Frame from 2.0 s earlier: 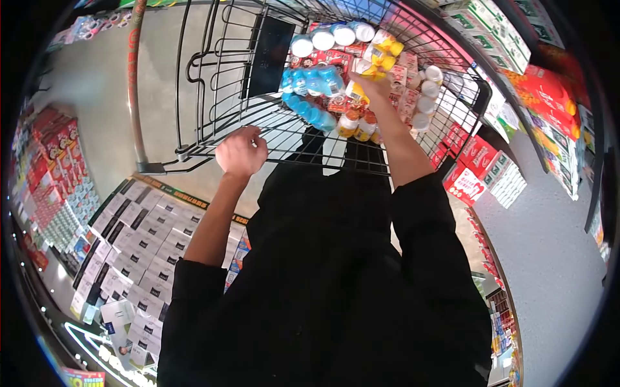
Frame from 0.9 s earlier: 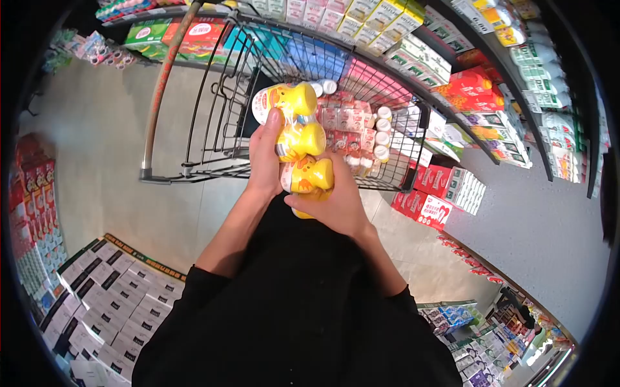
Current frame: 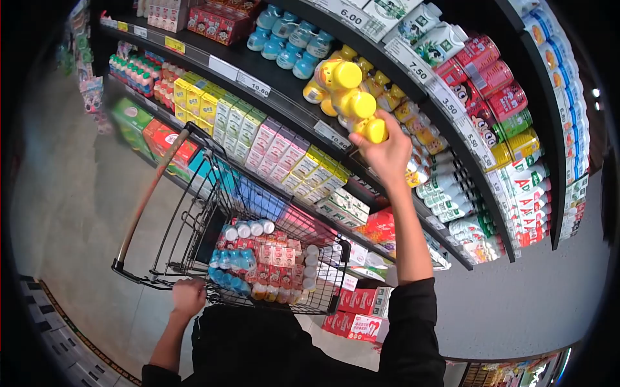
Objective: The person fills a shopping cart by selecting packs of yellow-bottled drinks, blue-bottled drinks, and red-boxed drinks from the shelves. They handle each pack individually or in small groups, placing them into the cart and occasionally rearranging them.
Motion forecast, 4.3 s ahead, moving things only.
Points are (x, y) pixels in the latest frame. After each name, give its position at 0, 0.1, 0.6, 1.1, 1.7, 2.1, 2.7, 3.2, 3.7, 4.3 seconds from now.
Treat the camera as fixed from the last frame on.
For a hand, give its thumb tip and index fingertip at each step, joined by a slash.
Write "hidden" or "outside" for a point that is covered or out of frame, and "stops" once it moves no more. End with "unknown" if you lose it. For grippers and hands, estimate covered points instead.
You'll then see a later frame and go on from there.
yellow duck bottle four-pack: (355, 103) (353, 103) (344, 122) (342, 121) (337, 115) (332, 120) stops
right hand: (353, 138)/(376, 114) (356, 131)/(375, 108) (348, 140)/(356, 118) (349, 131)/(361, 116) (343, 128)/(357, 113) (311, 269)/(319, 265) (292, 303)/(292, 297) (279, 301)/(281, 285) (279, 309)/(280, 295) (278, 302)/(275, 284)

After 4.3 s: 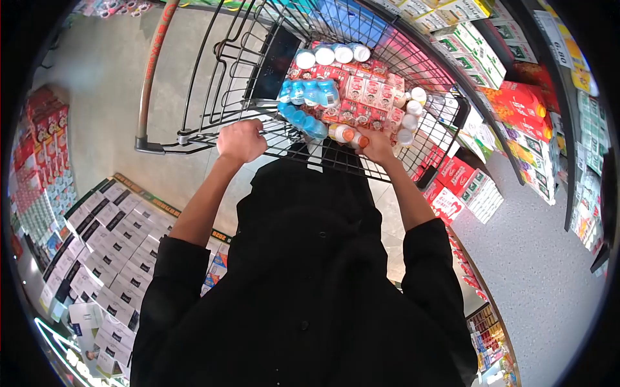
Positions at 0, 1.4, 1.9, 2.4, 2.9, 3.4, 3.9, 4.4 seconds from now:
left hand: (257, 137)/(260, 130) (260, 130)/(262, 121) (257, 136)/(260, 126) (251, 144)/(253, 136) (252, 138)/(255, 131) (251, 135)/(255, 127) (254, 130)/(256, 126) (255, 124)/(254, 123)

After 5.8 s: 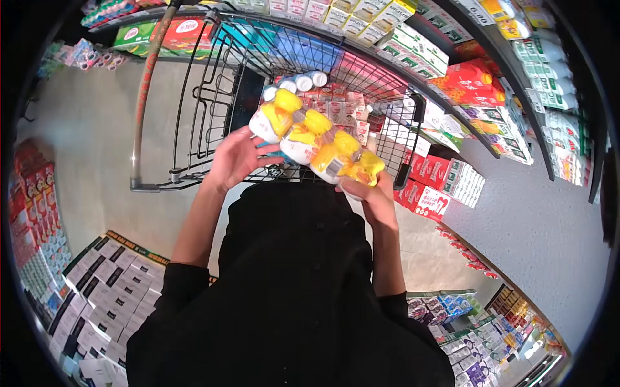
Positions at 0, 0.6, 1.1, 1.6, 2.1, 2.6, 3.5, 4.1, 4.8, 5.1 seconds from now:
yellow duck bottle four-pack: (316, 140) (339, 140) (346, 77) hidden hidden hidden hidden hidden hidden hidden
left hand: (247, 128)/(271, 120) (303, 147)/(301, 100) (295, 123)/(278, 74) (243, 164)/(243, 159) (241, 165)/(243, 160) (240, 168)/(243, 163) (238, 174)/(240, 168) (241, 178)/(241, 173) (237, 176)/(237, 171) (234, 164)/(234, 162)
right hand: (349, 179)/(352, 155) (369, 183)/(375, 147) (370, 108)/(381, 60) unknown

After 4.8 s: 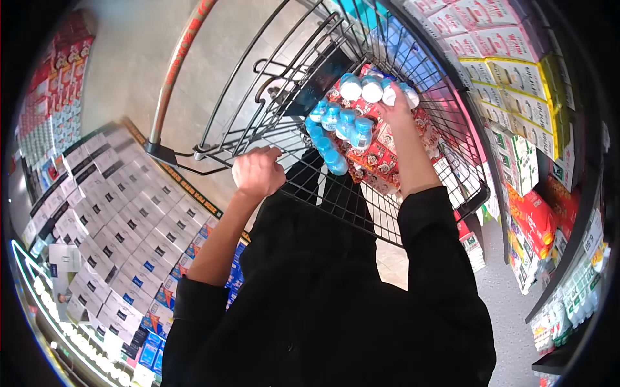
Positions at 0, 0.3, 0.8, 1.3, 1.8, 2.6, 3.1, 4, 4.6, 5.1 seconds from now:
blue bottle four-pack: (379, 91) (392, 98) (347, 106) (347, 106) (347, 106) (347, 106) (347, 106) (271, 20) (147, 44) hidden
black wire shopping cart: (344, 111) (344, 111) (344, 111) (309, 101) (284, 119) (245, 114) (228, 83) (209, 7) stops
left hand: (274, 164)/(276, 159) (277, 150)/(278, 145) (264, 143)/(259, 140) (232, 135)/(229, 134) (220, 157)/(216, 158) (208, 139)/(205, 138) (194, 111)/(197, 107) (177, 75)/(179, 74) (145, 51)/(171, 14) unknown
right hand: (392, 81)/(385, 84) (395, 101)/(393, 100) (345, 150)/(346, 149) (340, 191)/(344, 192) (331, 204)/(332, 208) (318, 189)/(321, 192) (296, 160)/(301, 163) (290, 44)/(294, 41) (204, 79)/(229, 50) unknown

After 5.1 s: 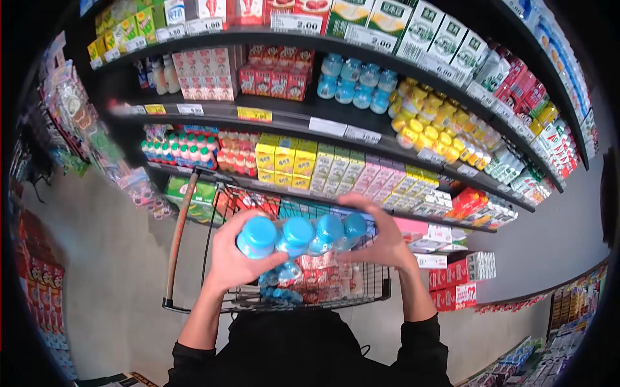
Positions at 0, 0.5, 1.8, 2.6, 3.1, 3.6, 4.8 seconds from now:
blue bottle four-pack: (302, 235) (327, 167) (347, 104) hidden hidden (341, 105) (341, 105)
blue bottle four-pack: (283, 274) (283, 274) (283, 274) (283, 274) (280, 279) (289, 275) (303, 160)
left hand: (285, 255)/(268, 222) (260, 236)/(241, 208) (253, 316)/(253, 311) (253, 314)/(253, 312) (256, 315)/(255, 312) (262, 303)/(256, 296) (246, 268)/(241, 255)
right hand: (338, 257)/(344, 202) (339, 169)/(331, 146) (348, 113)/(356, 87) (298, 288)/(303, 280) (292, 284)/(297, 275) (303, 282)/(306, 282) (319, 186)/(326, 155)

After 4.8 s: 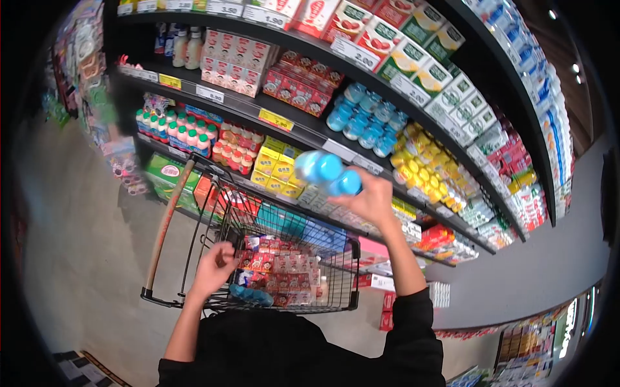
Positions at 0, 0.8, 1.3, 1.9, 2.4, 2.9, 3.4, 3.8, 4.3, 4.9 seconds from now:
blue bottle four-pack: (329, 174) (354, 140) (353, 142) (362, 146) stops
blue bottle four-pack: (251, 295) (251, 295) (251, 295) (249, 303) (245, 298) (277, 302) (279, 283) (337, 199) (364, 127) (368, 113)
left hand: (235, 264)/(232, 249) (233, 303)/(231, 299) (232, 304)/(231, 302) (236, 309)/(233, 309) (236, 303)/(232, 303) (247, 292)/(244, 285) (275, 299)/(271, 268) (246, 287)/(244, 274) (229, 300)/(227, 295) (230, 306)/(226, 299)
right hand: (333, 200)/(346, 173) (357, 158)/(364, 144) (362, 158)/(374, 137) (263, 315)/(267, 304) (259, 306)/(262, 300) (306, 310)/(302, 296) (285, 311)/(285, 277) (335, 227)/(352, 201) (367, 147)/(378, 123) (371, 128)/(382, 103)

